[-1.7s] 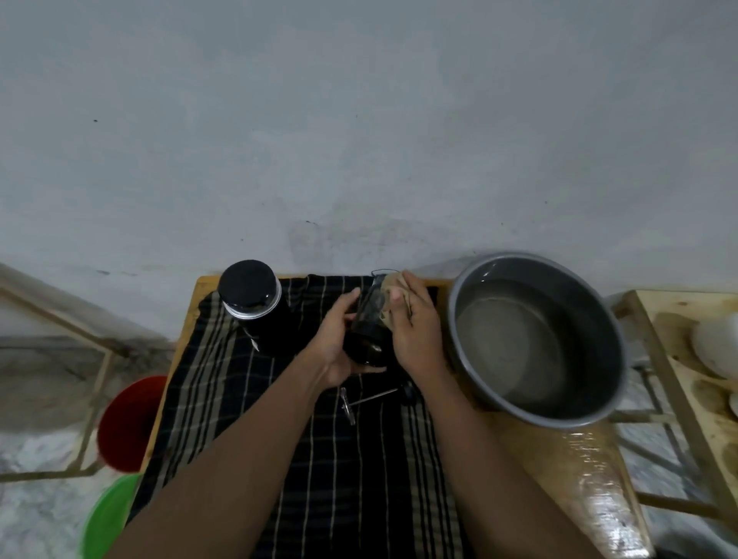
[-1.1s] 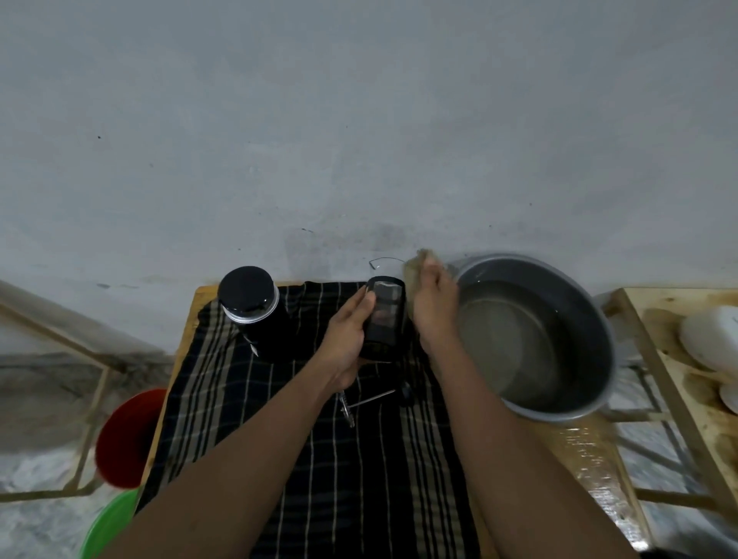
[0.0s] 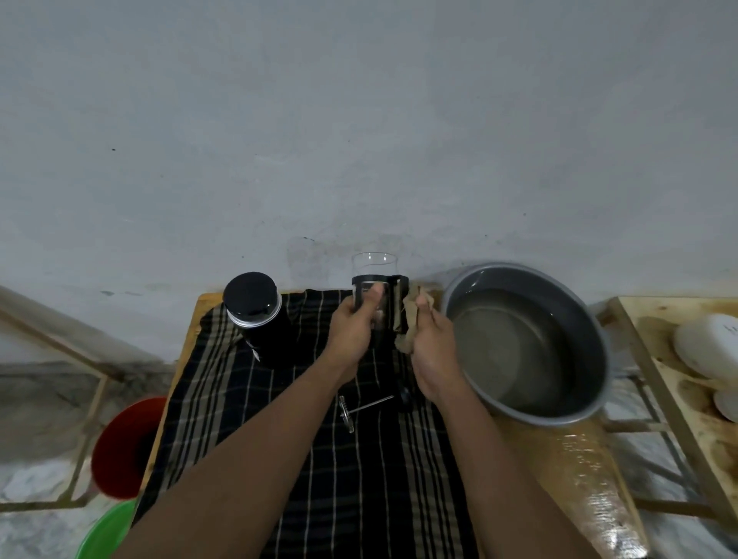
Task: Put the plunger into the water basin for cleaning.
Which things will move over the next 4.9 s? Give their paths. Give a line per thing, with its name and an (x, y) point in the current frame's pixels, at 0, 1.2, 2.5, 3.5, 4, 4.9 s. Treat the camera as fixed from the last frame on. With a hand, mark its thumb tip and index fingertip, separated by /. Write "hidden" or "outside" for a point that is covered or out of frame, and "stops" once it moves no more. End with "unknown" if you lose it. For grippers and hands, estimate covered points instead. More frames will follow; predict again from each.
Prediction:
glass French press body with black frame: (376, 295) (380, 284) (409, 326) (408, 324) (381, 308) (396, 335)
beige drying cloth: (408, 319) (420, 333) (414, 315) (405, 319) (397, 303) (429, 317)
left hand: (381, 285)/(384, 301) (396, 274)/(387, 279) (404, 362)/(403, 297) (397, 289)/(397, 308) (359, 272)/(361, 293) (387, 291)/(388, 305)
right hand: (416, 295)/(391, 299) (441, 310)/(420, 312) (378, 324)/(386, 342) (376, 377)/(380, 315) (462, 325)/(412, 314) (422, 313)/(416, 297)

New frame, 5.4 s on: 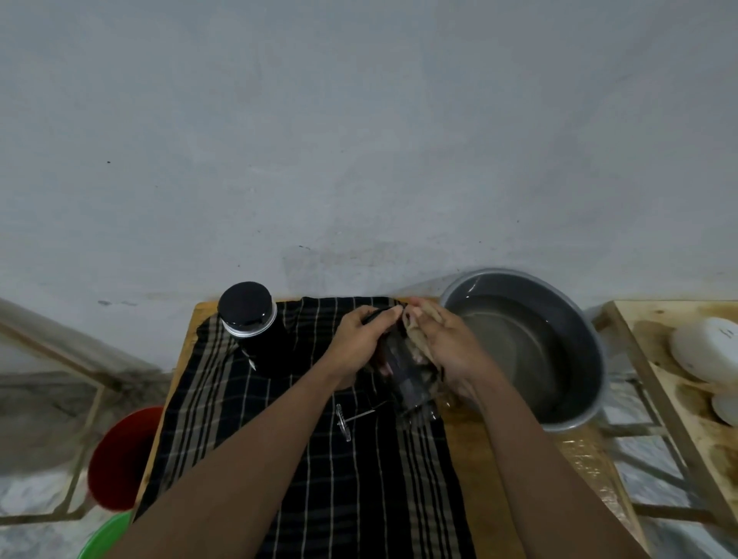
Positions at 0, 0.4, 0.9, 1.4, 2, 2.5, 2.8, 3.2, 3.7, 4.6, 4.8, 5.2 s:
glass French press body with black frame: (405, 369) (406, 307) (414, 305) (382, 296) (366, 341) (366, 360) (366, 357) (365, 352) (369, 354) (364, 368) stops
metal plunger with black lid: (367, 414) (367, 414) (367, 414) (367, 414) (367, 414) (374, 410) (382, 393) (394, 373) (389, 320) (364, 351) stops
beige drying cloth: (420, 335) (446, 307) (447, 311) (405, 315) (435, 439) (431, 460) stops
left hand: (401, 308)/(399, 322) (372, 290)/(406, 310) (399, 312)/(401, 319) (388, 307)/(395, 310) (385, 365)/(353, 339) (380, 384)/(349, 354) (382, 381)/(360, 346) (385, 375)/(360, 342) (396, 379)/(363, 349) (373, 375)/(355, 349) (374, 376)/(356, 350) (353, 389)/(350, 352)
right hand: (412, 311)/(402, 301) (463, 287)/(447, 281) (458, 282)/(438, 282) (398, 312)/(396, 286) (443, 426)/(445, 425) (393, 390)/(405, 380) (393, 376)/(404, 368) (398, 364)/(404, 337) (408, 320)/(419, 291) (353, 379)/(368, 316) (358, 379)/(371, 318) (363, 354)/(390, 326)

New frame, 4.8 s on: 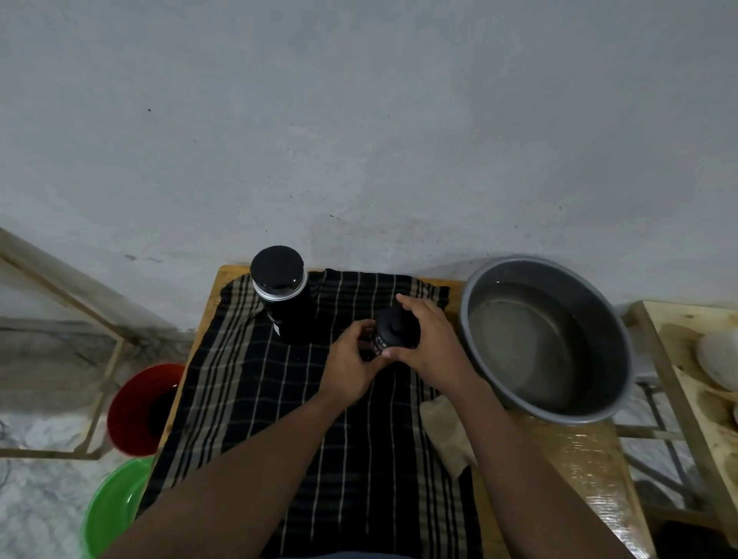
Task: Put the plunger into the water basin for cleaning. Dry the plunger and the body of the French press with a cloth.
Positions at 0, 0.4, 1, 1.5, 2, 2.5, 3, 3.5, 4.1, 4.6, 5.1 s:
glass French press body with black frame: (389, 343) (389, 348) (404, 319) stops
metal plunger with black lid: (398, 325) (397, 325) (409, 298) (411, 288) hidden hidden hidden hidden hidden hidden (407, 296)
black cylindrical grinder body with clear top: (287, 304) (287, 304) (287, 304) (287, 304) (284, 299) (316, 303) (330, 310) (330, 307) (329, 296) stops
round black grinder lid: (277, 267) (277, 267) (277, 267) (277, 267) (276, 270) (318, 281) (333, 290) (332, 286) (331, 270) (334, 271) (384, 335)
left hand: (397, 352)/(380, 325) (374, 363)/(374, 327) (390, 316)/(397, 293) (353, 337)/(349, 334) (307, 298)/(254, 249) (337, 304)/(298, 259) (356, 315)/(315, 267) (352, 310)/(311, 262) (349, 305)/(310, 260) (351, 307)/(315, 263) (354, 321)/(321, 278)
right hand: (382, 353)/(398, 295) (390, 329)/(416, 304) (434, 292)/(416, 302) (395, 273)/(397, 262) (290, 252)/(291, 254) (320, 267)/(336, 270) (338, 281)/(342, 282) (341, 268)/(346, 257) (337, 264)/(332, 256) (351, 252)/(349, 259) (405, 322)/(399, 335)

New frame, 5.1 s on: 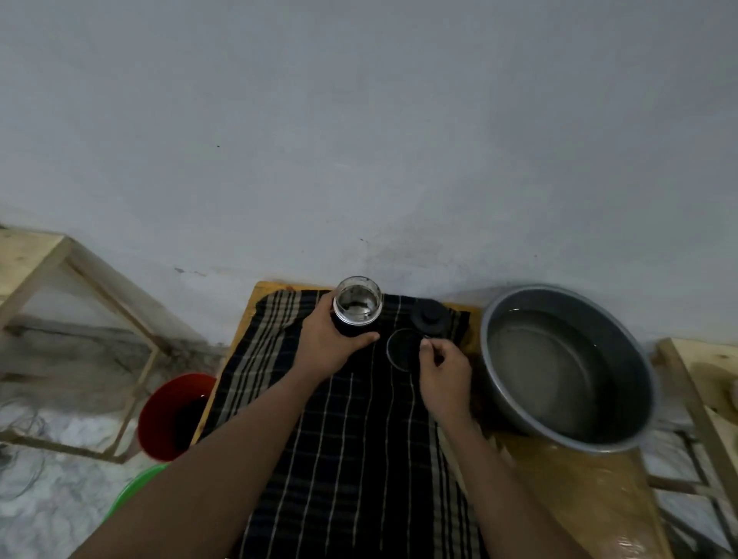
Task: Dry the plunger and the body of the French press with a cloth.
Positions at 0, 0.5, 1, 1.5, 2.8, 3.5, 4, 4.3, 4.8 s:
black cylindrical grinder body with clear top: (356, 311) (355, 305) (344, 300) (347, 302) (301, 287) (332, 290) (349, 288) stops
round black grinder lid: (406, 349) (391, 399) stops
dark grinder grounds cup: hidden hidden (361, 383) (356, 367) (347, 363) (346, 377) stops
black grinder collar ring: hidden hidden hidden hidden hidden (345, 341) (360, 341) stops
left hand: (378, 335)/(350, 294) (378, 328)/(351, 294) (357, 291)/(351, 287) (371, 293)/(353, 285) (327, 278)/(294, 259) (350, 282)/(345, 277) (376, 280)/(357, 269) (378, 277)/(354, 254) (376, 283)/(351, 255)
right hand: (427, 339)/(420, 351) (407, 390)/(403, 401) (337, 383)/(345, 351) (332, 379)/(349, 353) (327, 386)/(349, 345) (324, 366)/(325, 333) (337, 362)/(351, 330) (341, 357)/(368, 299) (334, 367)/(372, 297)

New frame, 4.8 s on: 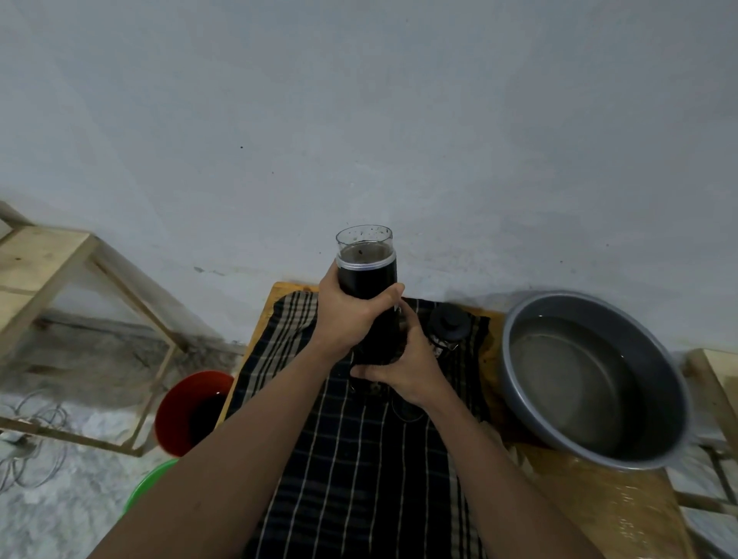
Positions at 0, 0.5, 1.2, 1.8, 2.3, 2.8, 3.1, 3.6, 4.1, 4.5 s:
black cylindrical grinder body with clear top: (370, 287) (372, 286) (374, 282) (362, 270) (311, 278) (308, 314) (304, 342) (302, 364) stops
black grinder collar ring: (379, 350) (380, 347) (381, 346) (385, 351) (322, 400) (325, 410) (325, 414) hidden hidden hidden
left hand: (399, 287)/(374, 258) (399, 286)/(375, 257) (402, 282)/(377, 253) (391, 269)/(366, 245) (341, 275)/(309, 254) (339, 330)/(304, 297) (334, 358)/(302, 324) (330, 380)/(296, 347) stops
right hand: (353, 372)/(392, 301) (353, 363)/(371, 331) (356, 360)/(385, 322) (358, 368)/(384, 330) (296, 432)/(322, 373) (318, 434)/(326, 377) (324, 440)/(327, 380) (319, 430)/(329, 389) (320, 432)/(329, 390) (323, 429)/(330, 404)

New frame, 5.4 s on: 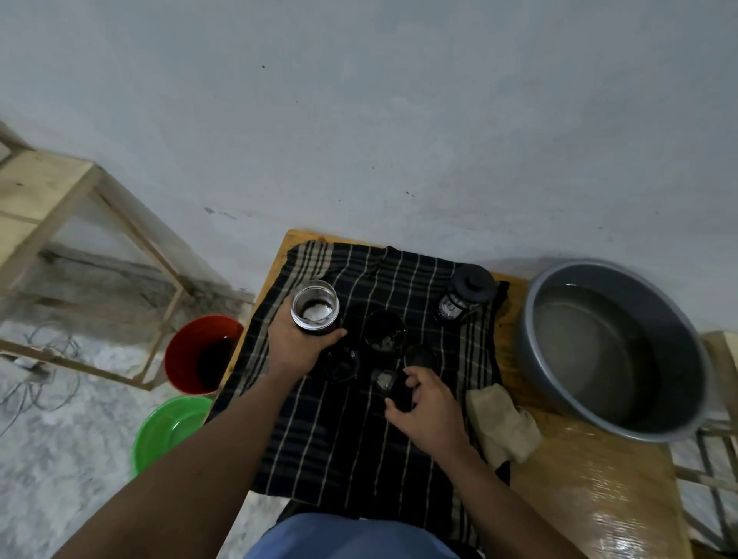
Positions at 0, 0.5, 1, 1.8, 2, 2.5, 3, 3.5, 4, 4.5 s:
black cylindrical grinder body with clear top: (316, 313) (315, 313) (315, 314) (327, 288) (402, 242) (606, 331) (594, 346) (582, 344) (584, 349) (593, 352)
left hand: (345, 333)/(318, 300) (345, 333)/(316, 298) (345, 334)/(315, 298) (348, 317)/(328, 272) (407, 282)/(390, 214) (603, 348)/(603, 306) (591, 366)/(591, 321) (571, 364)/(573, 319) (583, 368)/(585, 322) (593, 376)/(592, 318)
right hand: (385, 399)/(403, 369) (389, 399)/(402, 366) (388, 402)/(400, 369) (327, 295)/(357, 248) (404, 239)/(437, 207) (635, 332)/(618, 331) (649, 327)/(627, 345) (634, 337)/(627, 345) (599, 324)/(582, 332) (613, 330)/(600, 341)

